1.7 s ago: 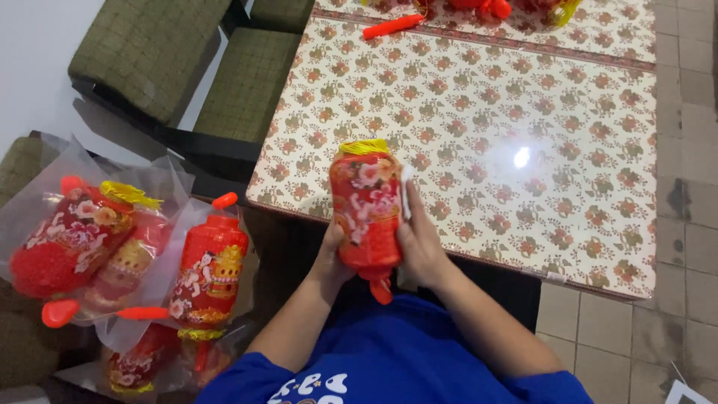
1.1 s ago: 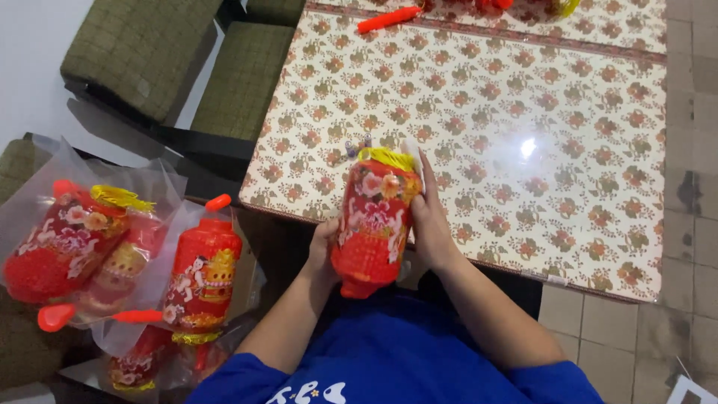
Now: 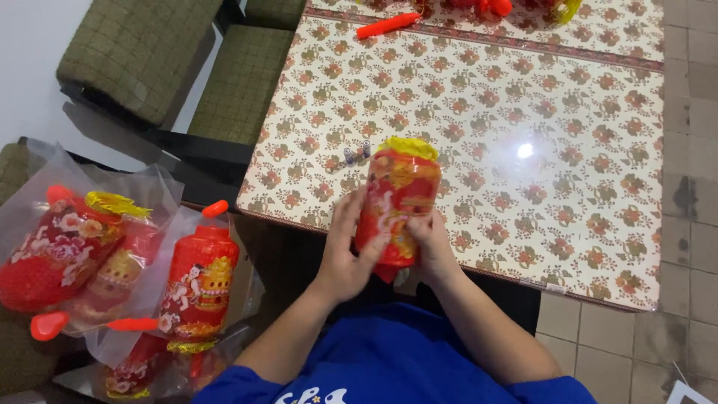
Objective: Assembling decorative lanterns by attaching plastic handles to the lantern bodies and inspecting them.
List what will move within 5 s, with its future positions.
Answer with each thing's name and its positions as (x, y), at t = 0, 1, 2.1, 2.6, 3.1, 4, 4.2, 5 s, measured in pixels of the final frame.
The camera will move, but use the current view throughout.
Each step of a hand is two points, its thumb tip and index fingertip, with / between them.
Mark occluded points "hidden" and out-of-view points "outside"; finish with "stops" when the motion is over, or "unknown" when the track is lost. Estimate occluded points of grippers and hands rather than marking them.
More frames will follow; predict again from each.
red cylindrical lantern with yellow tassel: (397, 208) (379, 218) (362, 199) (325, 165) (274, 157) (389, 208) (384, 197) (393, 191)
white wipe: hidden (418, 184) (391, 227) (435, 192) stops
left hand: (384, 238)/(360, 185) (361, 265)/(361, 204) (341, 239)/(336, 185) (277, 207)/(320, 175) (295, 215)/(280, 166) (375, 307)/(365, 199) (379, 258)/(354, 196) (372, 257)/(355, 191)
right hand: (405, 217)/(395, 195) (399, 243)/(423, 170) (395, 239)/(382, 224) (425, 251)/(402, 219) (375, 258)/(369, 233) (426, 199)/(441, 169) (424, 203)/(431, 175) (421, 207)/(440, 179)

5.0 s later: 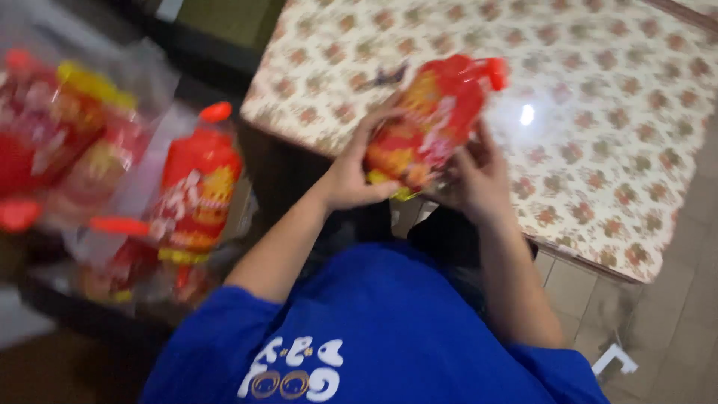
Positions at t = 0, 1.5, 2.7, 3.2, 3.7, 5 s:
red cylindrical lantern with yellow tassel: (429, 123) (122, 167) (105, 176) stops
white wipe: (477, 131) (477, 131) (477, 131) (477, 131) (467, 110) (486, 130)
red plastic handle tube: hidden outside outside hidden hidden (480, 86)
left hand: (402, 191)/(399, 112) (122, 241)/(53, 190) (197, 246)/(139, 203) (344, 176)/(344, 144) (449, 123)/(460, 96) (452, 106)/(450, 93)
right hand: (453, 146)/(479, 119) (133, 157)/(143, 143) (206, 216)/(183, 171) (392, 138)/(383, 120) (479, 73)/(476, 57) (503, 80)/(495, 65)

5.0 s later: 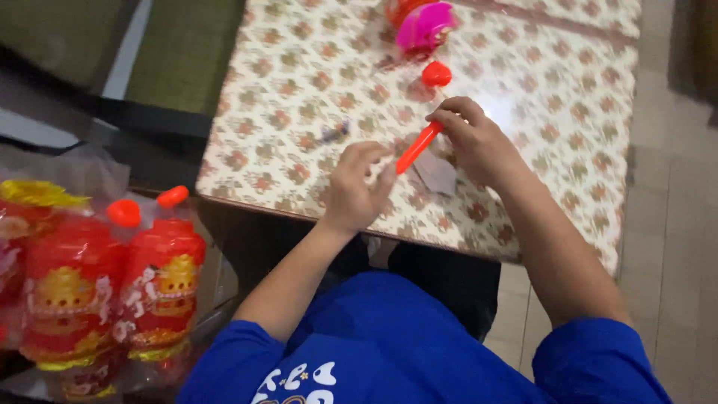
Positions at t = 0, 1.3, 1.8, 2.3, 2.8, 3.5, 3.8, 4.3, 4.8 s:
small red lantern with pink roof: (421, 22) (431, 86) stops
red plastic handle tube: (415, 150) (415, 214) (419, 209) (418, 213) (410, 206) (416, 211) (421, 214) stops
red handle cap with wire: (435, 126) (400, 174) (403, 172) (397, 170) (395, 170) (401, 172) stops
left hand: (397, 165)/(392, 153) (397, 174)/(407, 168) (408, 172)/(413, 166) (394, 170)/(403, 160) (391, 171)/(402, 161) (403, 179)/(404, 171) (402, 175)/(410, 164) (403, 177)/(403, 168) (413, 182)/(409, 171)
right hand: (440, 128)/(429, 117) (424, 209)/(397, 224) (424, 210)/(408, 197) (417, 193)/(406, 201) (414, 191)/(400, 211) (401, 205)/(399, 200) (414, 195)/(397, 196) (402, 198)/(395, 197) (400, 201)/(397, 200)

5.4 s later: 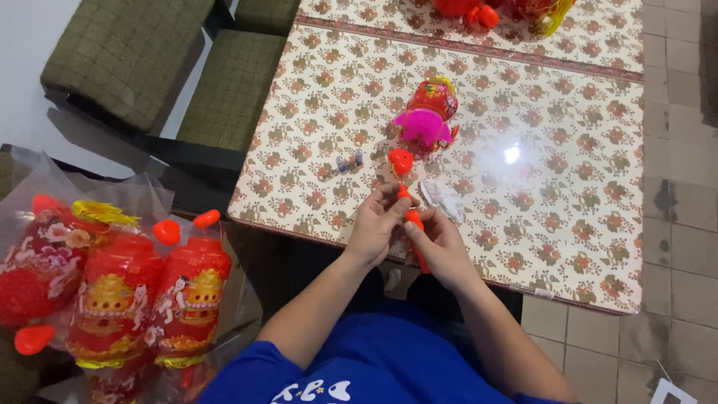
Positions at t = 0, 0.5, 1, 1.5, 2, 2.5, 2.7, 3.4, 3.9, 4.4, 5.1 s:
red plastic handle tube: (418, 240) (444, 229) (432, 222) (427, 221) (404, 218) (409, 220) (414, 219) (415, 217) (411, 220) (408, 225) (422, 218)
red handle cap with wire: (404, 194) (380, 198) (370, 206) (370, 206) hidden hidden hidden hidden hidden hidden hidden
blue and silver battery: (341, 164) (341, 164) (341, 164) (352, 181) (364, 202) (375, 210) (377, 213) (380, 202) (388, 201) (401, 206) hidden
blue and silver battery: (358, 158) (358, 158) (358, 158) (359, 158) (381, 193) (392, 200) (399, 203) (413, 207) hidden hidden hidden
left hand: (410, 200)/(404, 190) (391, 196)/(384, 183) (343, 177)/(317, 131) (366, 162)/(358, 156) (392, 200)/(388, 208) (402, 205)/(400, 206) (408, 209)/(410, 198) (396, 203)/(406, 193) (407, 212)/(405, 185) (410, 212)/(418, 183) (385, 208)/(381, 195)
right hand: (405, 223)/(406, 225) (437, 214)/(433, 212) (436, 208)/(419, 210) (430, 206)/(412, 209) (394, 224)/(394, 206) (402, 222)/(397, 206) (407, 221)/(403, 204) (415, 219)/(401, 216) (404, 225)/(396, 206) (402, 227)/(395, 220) (419, 214)/(407, 199)

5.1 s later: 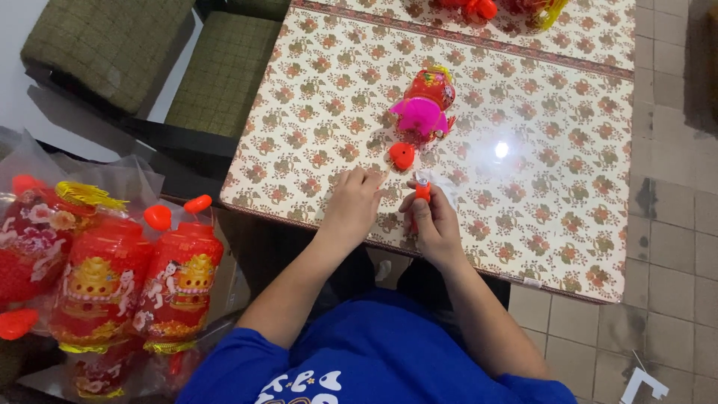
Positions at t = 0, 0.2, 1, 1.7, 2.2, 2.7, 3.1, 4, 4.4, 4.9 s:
red plastic handle tube: (421, 204) (418, 204) (399, 199) (403, 197) (401, 196) stops
red handle cap with wire: hidden (372, 183) (390, 173) stops
left hand: (382, 194)/(379, 181) (388, 184)/(383, 178) (399, 180)/(385, 148) (400, 182)/(388, 147) (399, 182)/(391, 147) (397, 183)/(391, 148) (394, 180)/(388, 147) stops
right hand: (418, 200)/(406, 185) (416, 198)/(406, 185) (387, 202)/(391, 189) (392, 202)/(403, 191) (396, 197)/(398, 194) (398, 197)/(389, 207) (397, 198)/(395, 199) (394, 199)/(396, 201) (399, 195)/(392, 210) (398, 197)/(388, 208)

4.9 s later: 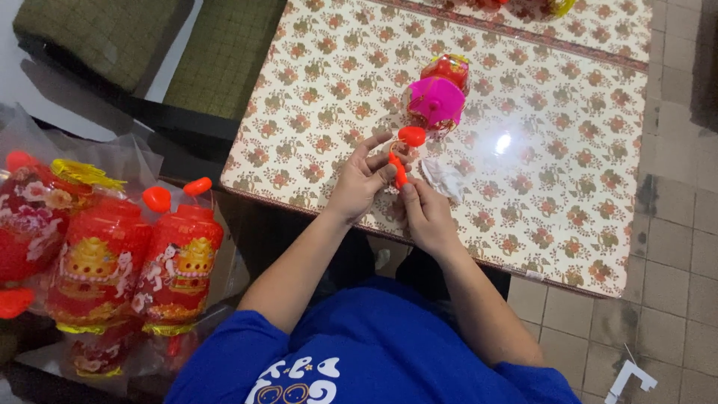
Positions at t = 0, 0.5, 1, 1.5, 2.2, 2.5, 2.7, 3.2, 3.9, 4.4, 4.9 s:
red plastic handle tube: (403, 184) (401, 183) (402, 198) stops

